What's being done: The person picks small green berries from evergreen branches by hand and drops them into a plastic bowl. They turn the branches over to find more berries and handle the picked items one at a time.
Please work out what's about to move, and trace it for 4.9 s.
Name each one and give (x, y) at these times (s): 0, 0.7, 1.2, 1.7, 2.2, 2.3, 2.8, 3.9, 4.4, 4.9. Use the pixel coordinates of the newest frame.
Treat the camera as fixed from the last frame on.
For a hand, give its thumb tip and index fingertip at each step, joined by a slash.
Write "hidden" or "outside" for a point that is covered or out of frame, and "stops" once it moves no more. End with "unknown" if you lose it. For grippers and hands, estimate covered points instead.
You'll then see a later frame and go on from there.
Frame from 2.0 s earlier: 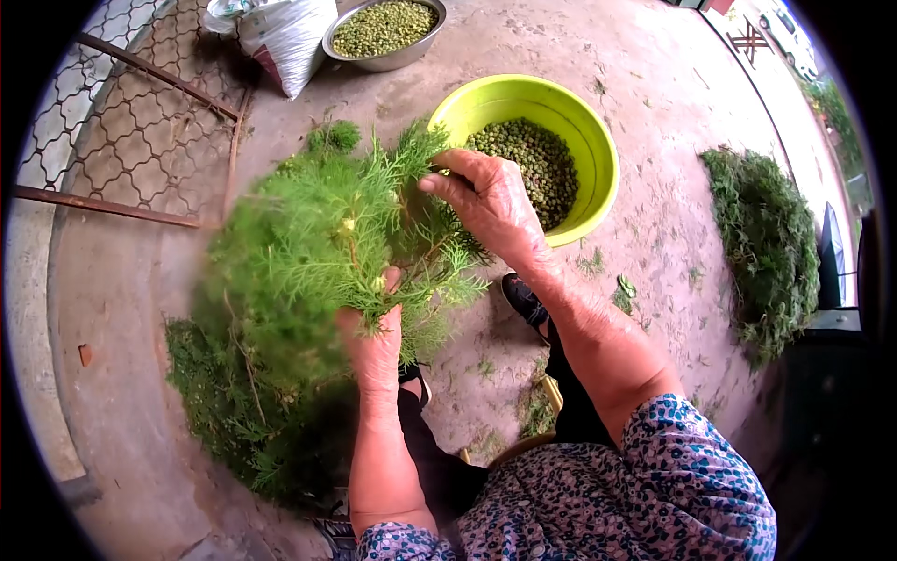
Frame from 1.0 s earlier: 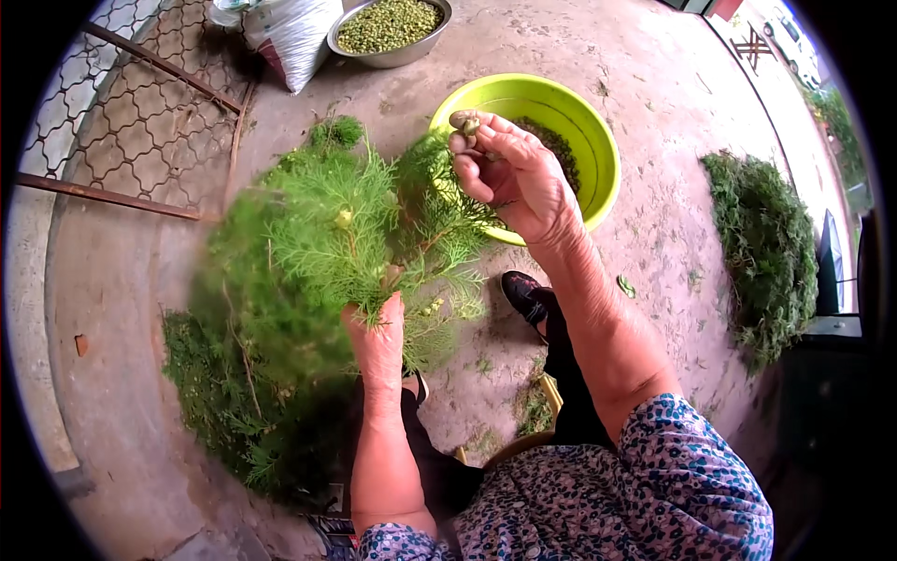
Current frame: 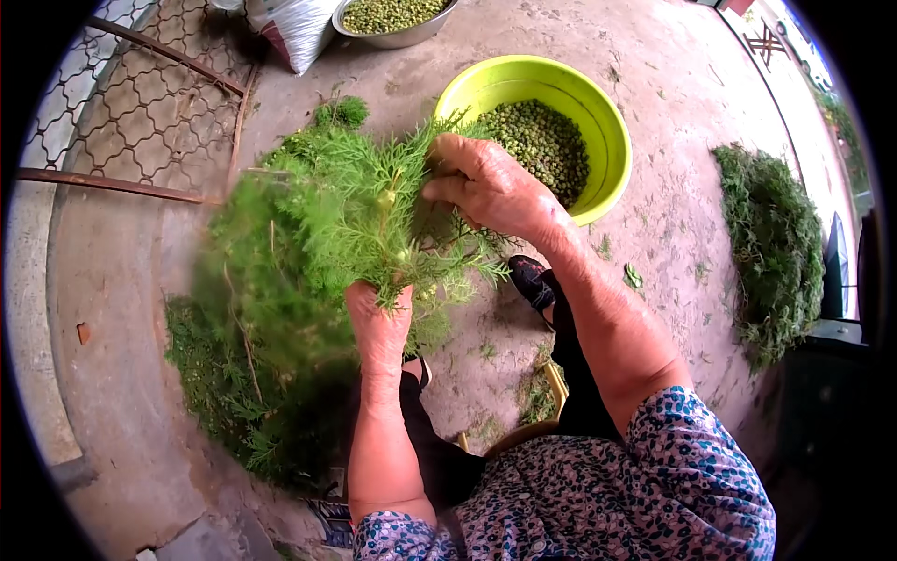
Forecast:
evergreen branch: (385, 227) (326, 243) (376, 219) (404, 235) (401, 230) (394, 231) (382, 235) (240, 298) (323, 259) (315, 246)
handful of green berries: hidden (477, 125) (477, 132) (477, 140) (477, 148) (473, 162) hidden (510, 155) (486, 177) hidden
left hand: (401, 272)/(397, 264) (359, 249)/(380, 250) (393, 256)/(390, 271) (403, 268)/(399, 279) (402, 267)/(384, 277) (399, 264)/(379, 280) (376, 267)/(372, 281) (226, 323)/(241, 297) (310, 250)/(341, 240) (291, 249)/(321, 245)
right hand: (431, 185)/(433, 171) (488, 105)/(473, 110) (449, 125)/(441, 130) (407, 167)/(417, 157) (477, 102)/(453, 121) (464, 116)/(446, 129) (395, 262)/(385, 238) (502, 123)/(490, 124) (472, 137)/(468, 147) (453, 182)/(448, 177)

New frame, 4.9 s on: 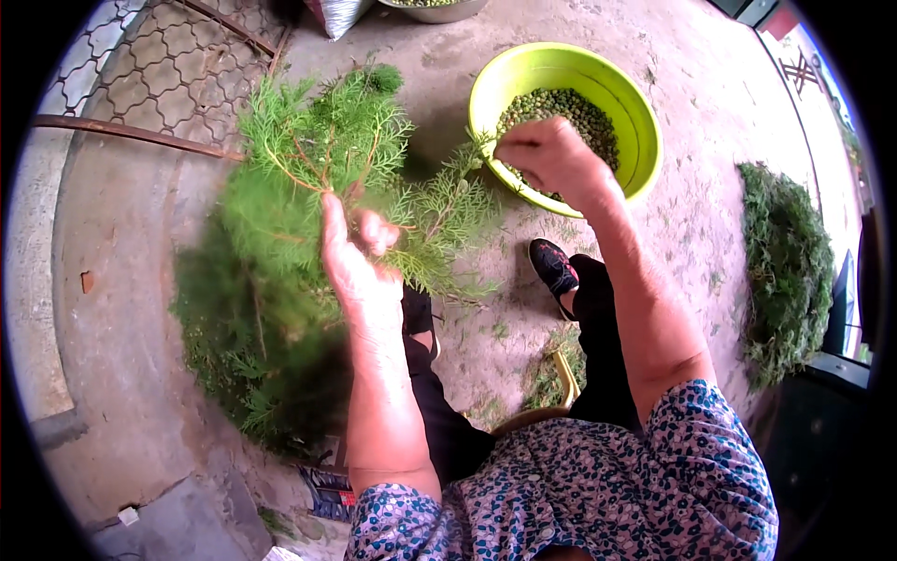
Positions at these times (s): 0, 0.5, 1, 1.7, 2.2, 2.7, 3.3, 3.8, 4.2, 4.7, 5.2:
evergreen branch: (350, 196) (368, 196) (399, 181) (402, 176) (412, 175) (419, 171) (409, 173) (381, 187) (432, 180) (416, 181) (423, 187)
handful of green berries: hidden hidden hidden hidden (482, 202) (488, 203) (501, 166) (511, 139) hidden hidden hidden
left hand: (325, 195)/(357, 197) (399, 193)/(391, 188) (447, 204)/(427, 188) (442, 200)/(418, 181) (429, 200)/(431, 181) (417, 201)/(442, 199) (438, 194)/(423, 178) (402, 208)/(421, 200) (432, 205)/(458, 187) (392, 216)/(444, 199) (395, 212)/(457, 197)
right hand: (500, 150)/(493, 146) (459, 176)/(459, 171) (436, 190)/(444, 185) (446, 164)/(449, 168) (465, 151)/(465, 172) (474, 152)/(473, 176) (461, 154)/(456, 166) (508, 108)/(500, 110) (462, 161)/(456, 160) (434, 184)/(428, 198) (435, 207)/(419, 197)

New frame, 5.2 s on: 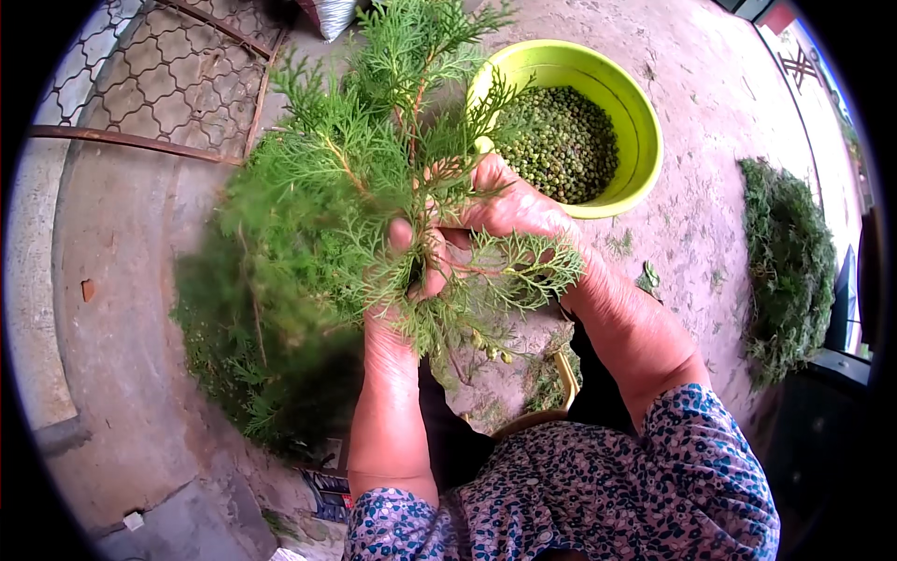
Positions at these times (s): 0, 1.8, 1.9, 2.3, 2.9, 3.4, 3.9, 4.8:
evergreen branch: (413, 196) (357, 208) (355, 207) (343, 205) (329, 206) (334, 196) (360, 176) (425, 183)
handful of green berries: hidden hidden (450, 199) (468, 194) (543, 123) hidden hidden hidden
left hand: (385, 223)/(450, 205) (404, 209)/(404, 201) (397, 208)/(401, 205) (373, 206)/(381, 208) (384, 202)/(361, 184) (359, 201)/(343, 182) (393, 206)/(390, 227) (456, 227)/(436, 187)
right hand: (426, 217)/(409, 207) (422, 218)/(425, 211) (420, 213)/(422, 216) (456, 155)/(442, 166) (575, 89)/(542, 101) (646, 90)/(618, 94) (543, 74)/(526, 62) (438, 193)/(434, 185)

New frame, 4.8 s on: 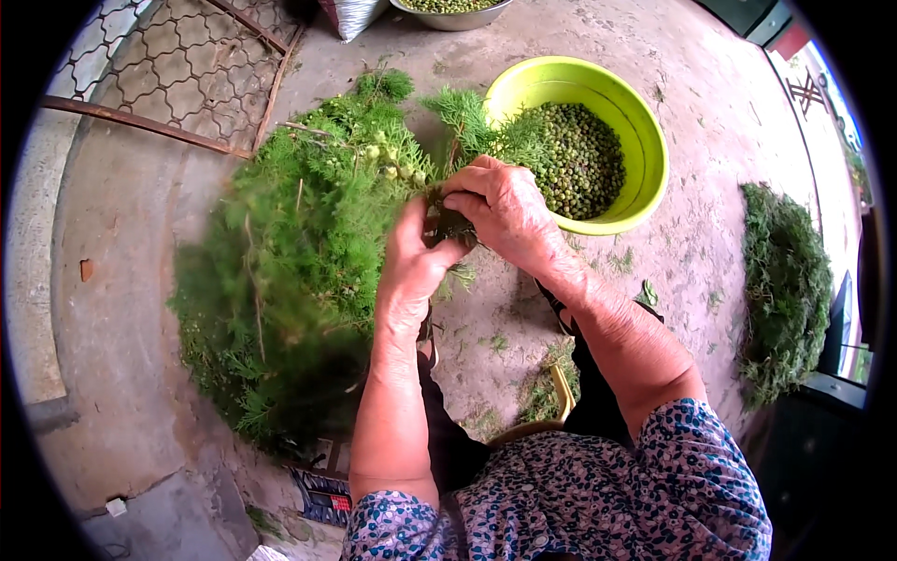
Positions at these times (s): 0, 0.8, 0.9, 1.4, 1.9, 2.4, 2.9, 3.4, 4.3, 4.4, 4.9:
evergreen branch: (442, 189) (447, 219) (444, 221) (449, 231) (449, 232) (451, 253) (450, 252) (457, 261) (453, 264) (456, 264) (447, 251)
left hand: (469, 234)/(451, 194) (434, 202)/(443, 209) (438, 203)/(449, 205) (435, 210)/(441, 207) (434, 214)/(431, 234) (423, 215)/(432, 222) (422, 207)/(422, 235) (436, 220)/(412, 255) (437, 223)/(438, 229) (437, 222)/(438, 218) (414, 204)/(416, 209)
right hand: (454, 200)/(450, 192) (445, 205)/(444, 198) (445, 203)/(442, 202) (451, 190)/(444, 205) (434, 200)/(439, 206) (450, 191)/(448, 217) (443, 193)/(440, 180) (444, 186)/(441, 205) (435, 196)/(435, 209) (446, 183)/(442, 201) (435, 199)/(438, 206)

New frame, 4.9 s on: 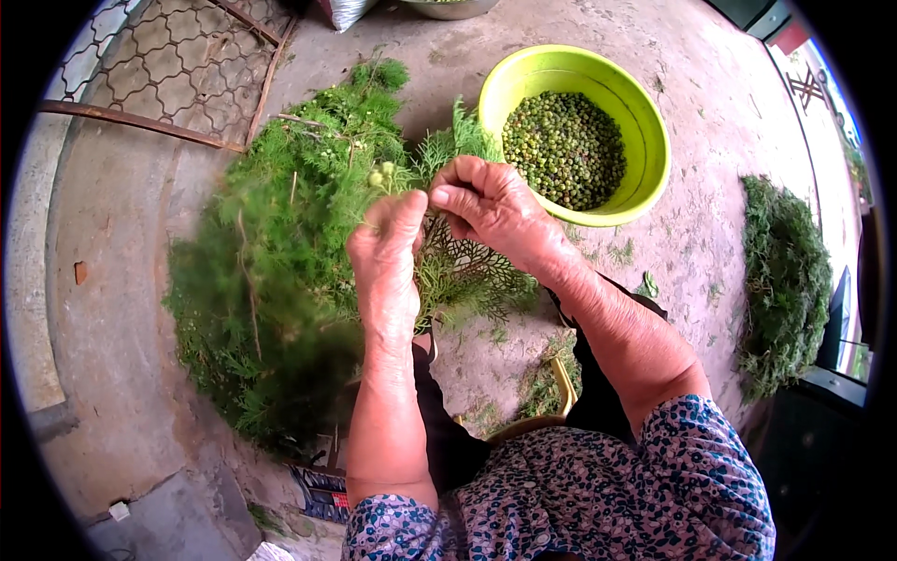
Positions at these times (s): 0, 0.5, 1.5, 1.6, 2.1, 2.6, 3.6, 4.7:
evergreen branch: (448, 245) (450, 274) (448, 277) (438, 272) (432, 254) (415, 229) (411, 187) (386, 134)
handful of green berries: hidden (471, 187) (491, 175) (534, 141) hidden hidden hidden hidden
left hand: (414, 196)/(416, 202) (439, 215)/(428, 237) (433, 216)/(434, 223) (423, 214)/(424, 220) (364, 193)/(375, 197) (322, 202)/(338, 203) (337, 176)/(340, 160) (392, 196)/(380, 188)
right hand: (435, 191)/(439, 198) (461, 147)/(446, 155) (491, 141)/(481, 149) (543, 115)/(528, 118) (642, 106)/(630, 105) (562, 111)/(551, 102) (422, 202)/(408, 187) (467, 149)/(451, 152)

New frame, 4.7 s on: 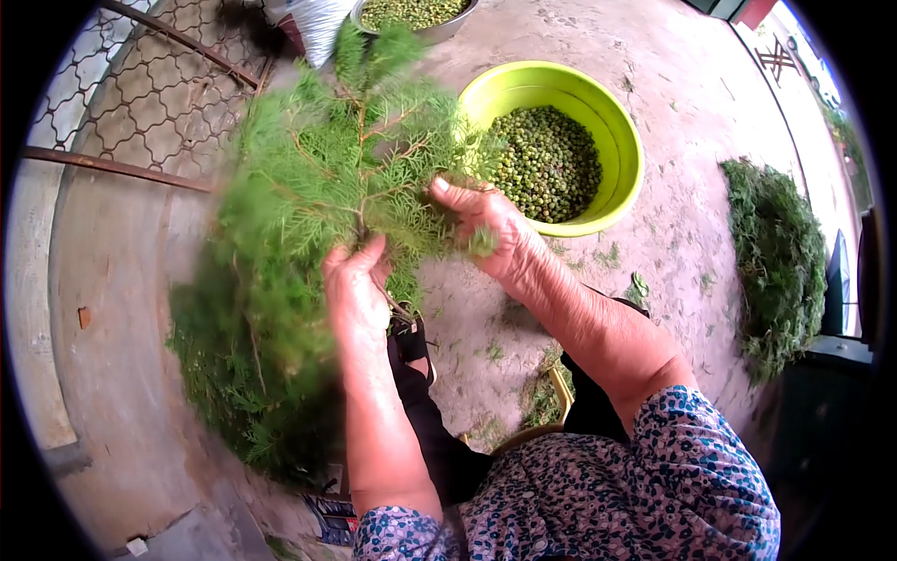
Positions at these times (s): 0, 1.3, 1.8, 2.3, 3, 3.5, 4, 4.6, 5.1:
evergreen branch: (357, 175) (418, 265) (406, 286) (421, 288) (402, 284) (400, 279) (410, 288) (421, 284) (418, 294)
left hand: (369, 233)/(358, 226) (417, 232)/(412, 245) (387, 229)/(389, 220) (399, 236)/(399, 223) (369, 227)/(383, 226) (379, 232)/(381, 242) (383, 228)/(389, 258) (421, 235)/(412, 234) (408, 239)/(411, 254)
right hand: (431, 183)/(418, 186) (410, 222)/(403, 212) (435, 188)/(454, 128) (399, 231)/(401, 209) (402, 218)/(402, 209) (414, 198)/(412, 199) (437, 153)/(425, 156) (411, 199)/(413, 190) (460, 136)/(451, 141)

